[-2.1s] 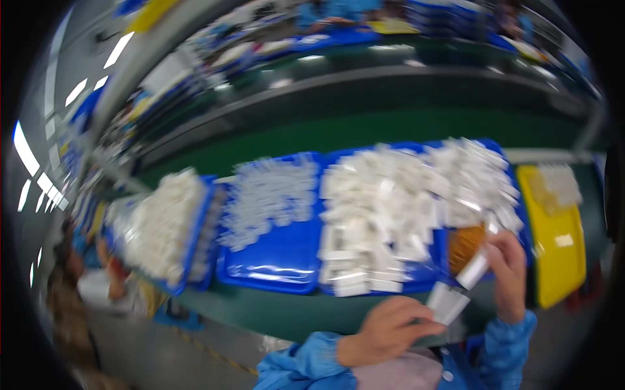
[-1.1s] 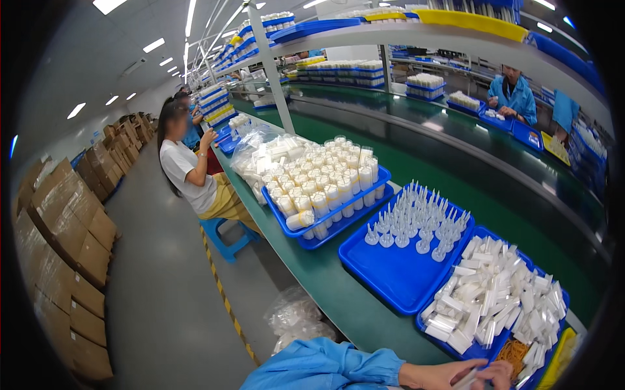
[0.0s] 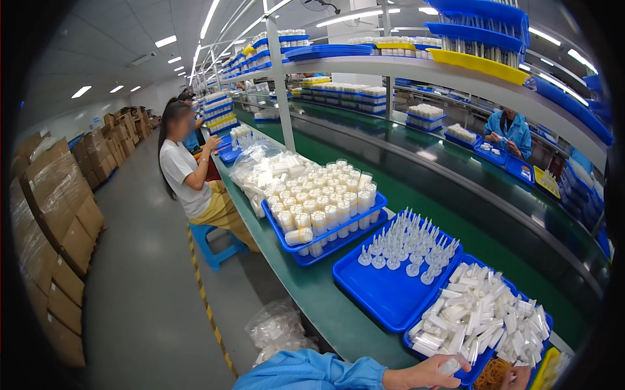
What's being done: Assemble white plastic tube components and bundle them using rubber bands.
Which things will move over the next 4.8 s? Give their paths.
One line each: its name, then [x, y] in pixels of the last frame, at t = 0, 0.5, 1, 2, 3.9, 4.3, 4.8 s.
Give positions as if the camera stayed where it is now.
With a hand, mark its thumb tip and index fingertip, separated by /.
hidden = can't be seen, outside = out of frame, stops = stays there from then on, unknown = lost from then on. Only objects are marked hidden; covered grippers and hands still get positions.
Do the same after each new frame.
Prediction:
white tube bundle on pronged base: [448, 368] [462, 377] [477, 383] [457, 373] hidden hidden hidden
white tube bundle on pronged base: hidden hidden hidden hidden [417, 302] [426, 326] outside
white plastic tube segment: hidden hidden hidden hidden [523, 371] [521, 373] [491, 383]
left hand: [459, 387]/[470, 371] outside/[488, 359] [469, 386]/[476, 376] [451, 371]/[488, 353] [410, 301]/[410, 298] [423, 323]/[420, 319] outside
right hand: [508, 370]/[514, 368] [523, 371]/[525, 370] [507, 382]/[507, 381] [472, 389]/[488, 359] [518, 375]/[530, 364] [518, 378]/[529, 369] [503, 378]/[501, 371]

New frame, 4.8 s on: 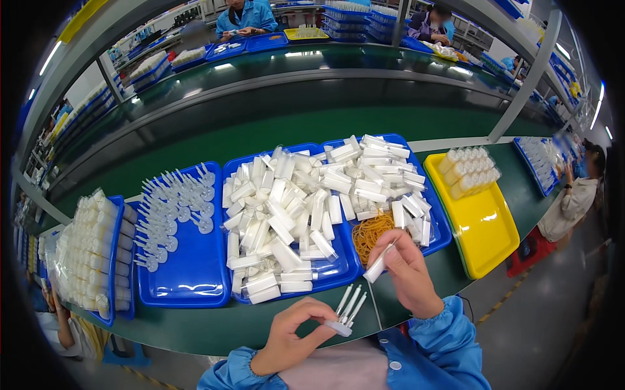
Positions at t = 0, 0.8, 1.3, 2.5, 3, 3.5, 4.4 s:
white tube bundle on pronged base: [344, 317] [342, 322] [341, 322] [294, 281] [318, 300] [339, 312] [333, 311]
white plastic tube segment: [379, 264] [374, 280] [370, 286] [294, 271] [326, 297] [345, 312] hidden
white plastic tube segment: [323, 245] [323, 245] [323, 245] [323, 245] [362, 247] [361, 274] [339, 305]
left hand: [332, 327]/[331, 317] [333, 332]/[333, 322] [331, 330]/[331, 323] [291, 302]/[282, 292] [304, 316]/[310, 310] [312, 335]/[332, 326] [319, 322]/[310, 302]
right hand: [388, 250]/[378, 242] [380, 264]/[368, 257] [370, 276]/[362, 265] [336, 258]/[337, 235] [381, 237]/[368, 236] [373, 258]/[361, 260] [350, 299]/[340, 297]

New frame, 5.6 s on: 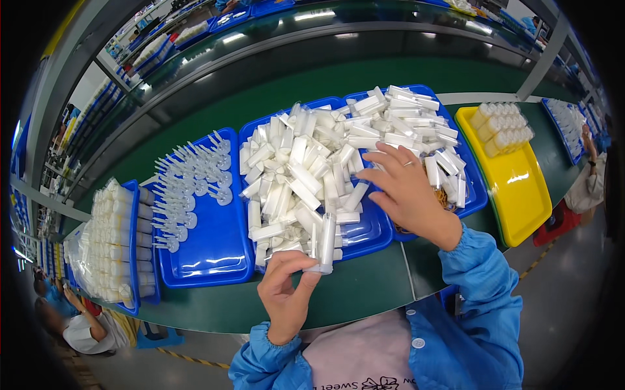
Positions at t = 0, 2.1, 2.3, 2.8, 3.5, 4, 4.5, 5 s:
white tube bundle on pronged base: [322, 246] [368, 277] [360, 274] [346, 266] [369, 274] [366, 275] [362, 276] [354, 287]
white plastic tube segment: [356, 196] [374, 275] [359, 271] hidden hidden hidden hidden hidden
white plastic tube segment: hidden [387, 179] [387, 179] [391, 172] [379, 230] [370, 272] hidden hidden
left hand: [318, 272]/[313, 260] [350, 301]/[359, 289] [342, 291]/[334, 279] [333, 289]/[335, 282] [346, 307]/[369, 296] [355, 305]/[341, 291] [357, 288]/[376, 258] [358, 281]/[370, 273]
right hand: [376, 192]/[365, 179] [372, 252]/[372, 238] [368, 252]/[363, 235] [384, 182]/[389, 167] [383, 208]/[376, 195] [370, 265]/[368, 245] [379, 301]/[370, 242] [364, 300]/[356, 258]

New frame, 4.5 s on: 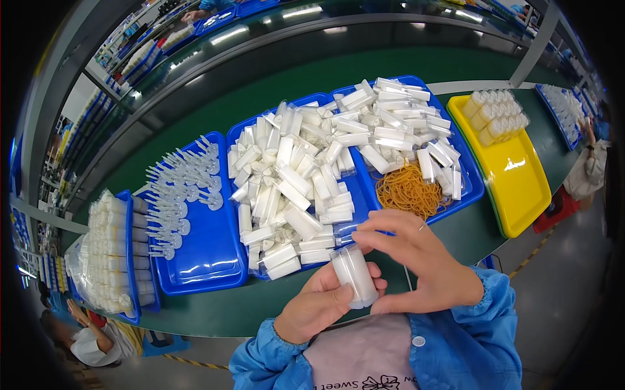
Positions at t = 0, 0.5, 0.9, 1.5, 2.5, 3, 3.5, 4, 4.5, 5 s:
white tube bundle on pronged base: [355, 277] [349, 288] [326, 284] [350, 306] [332, 338] [358, 297] [371, 277] [366, 276] [365, 276] [520, 152]
orange rubber band: hidden hidden hidden [377, 288] [396, 341] [390, 307] [383, 277] [368, 282] [365, 282] hidden
left hand: [350, 289]/[370, 257] [352, 282]/[366, 272] [334, 285]/[347, 270] [382, 308]/[365, 289] [348, 363]/[368, 321] [357, 291]/[346, 242] [352, 302]/[318, 242] [384, 311]/[346, 235] [383, 316]/[341, 236] [228, 243]/[224, 218]
right hand: [373, 302]/[360, 243] [359, 301]/[349, 258] [416, 162]/[422, 160] [391, 277]/[385, 273] [444, 341]/[431, 346] [370, 311]/[356, 281] [384, 292]/[393, 260] [370, 308]/[361, 293] [367, 311]/[361, 293] [520, 159]/[530, 144]

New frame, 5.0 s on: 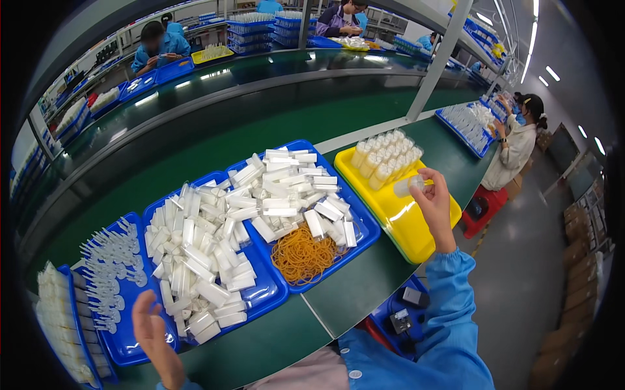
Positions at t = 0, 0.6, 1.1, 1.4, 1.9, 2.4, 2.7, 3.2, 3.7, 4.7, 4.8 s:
white tube bundle on pronged base: [409, 185] [419, 168] [421, 167] [422, 166] [423, 165] [423, 165] [423, 165] [418, 168] stops
white tube bundle on pronged base: hidden hidden [130, 287] [129, 290] [128, 291] [128, 291] [128, 291] [128, 292] [123, 302] [215, 339] [225, 340]
left hand: [156, 315]/[149, 294] [133, 280]/[127, 262] [134, 296]/[129, 289] [131, 298]/[126, 293] [130, 299]/[125, 293] [130, 295]/[125, 292] [129, 296]/[125, 293] [128, 297]/[124, 293] [124, 311]/[119, 305] [216, 347]/[205, 343] [226, 349]/[214, 344]
right hand: [412, 191]/[420, 175] [417, 167]/[426, 157] [419, 167]/[431, 157] [416, 170]/[406, 157] [402, 176]/[387, 166] [418, 166]/[411, 149] [434, 171]/[427, 157] [430, 174]/[422, 162] [375, 191]/[370, 178] [332, 233]/[331, 203] [329, 241]/[326, 211]

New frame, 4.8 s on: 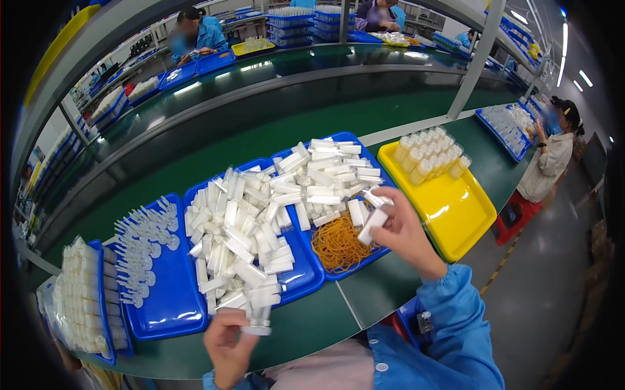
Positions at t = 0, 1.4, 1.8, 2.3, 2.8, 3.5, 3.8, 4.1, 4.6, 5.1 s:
white tube bundle on pronged base: [257, 320] [322, 318] [309, 300] [299, 300] [323, 314] [326, 320] [328, 315] [308, 302] [312, 302] [329, 312]
white plastic tube segment: [372, 226] [332, 315] [311, 296] [304, 297] [328, 311] hidden hidden hidden hidden hidden
white plastic tube segment: hidden [378, 224] [380, 221] [370, 219] [341, 283] [333, 310] [330, 314] hidden hidden hidden
white plastic tube segment: hidden hidden hidden hidden hidden [363, 218] [363, 218] [366, 214] [380, 207] [344, 271]
left hand: [256, 329]/[246, 323] [317, 334]/[309, 325] [306, 322]/[298, 313] [294, 321]/[292, 311] [313, 335]/[321, 325] [314, 338]/[325, 330] [316, 330]/[314, 316] [301, 320]/[298, 311] [303, 323]/[304, 314] [314, 332]/[321, 326]
right hand: [371, 230]/[370, 201] [337, 307]/[338, 288] [363, 223]/[369, 209] [382, 213]/[377, 211] [347, 271]/[342, 270] [340, 299]/[336, 294] [336, 305]/[329, 293] [369, 223]/[375, 210] [391, 214]/[386, 205] [349, 254]/[346, 262]

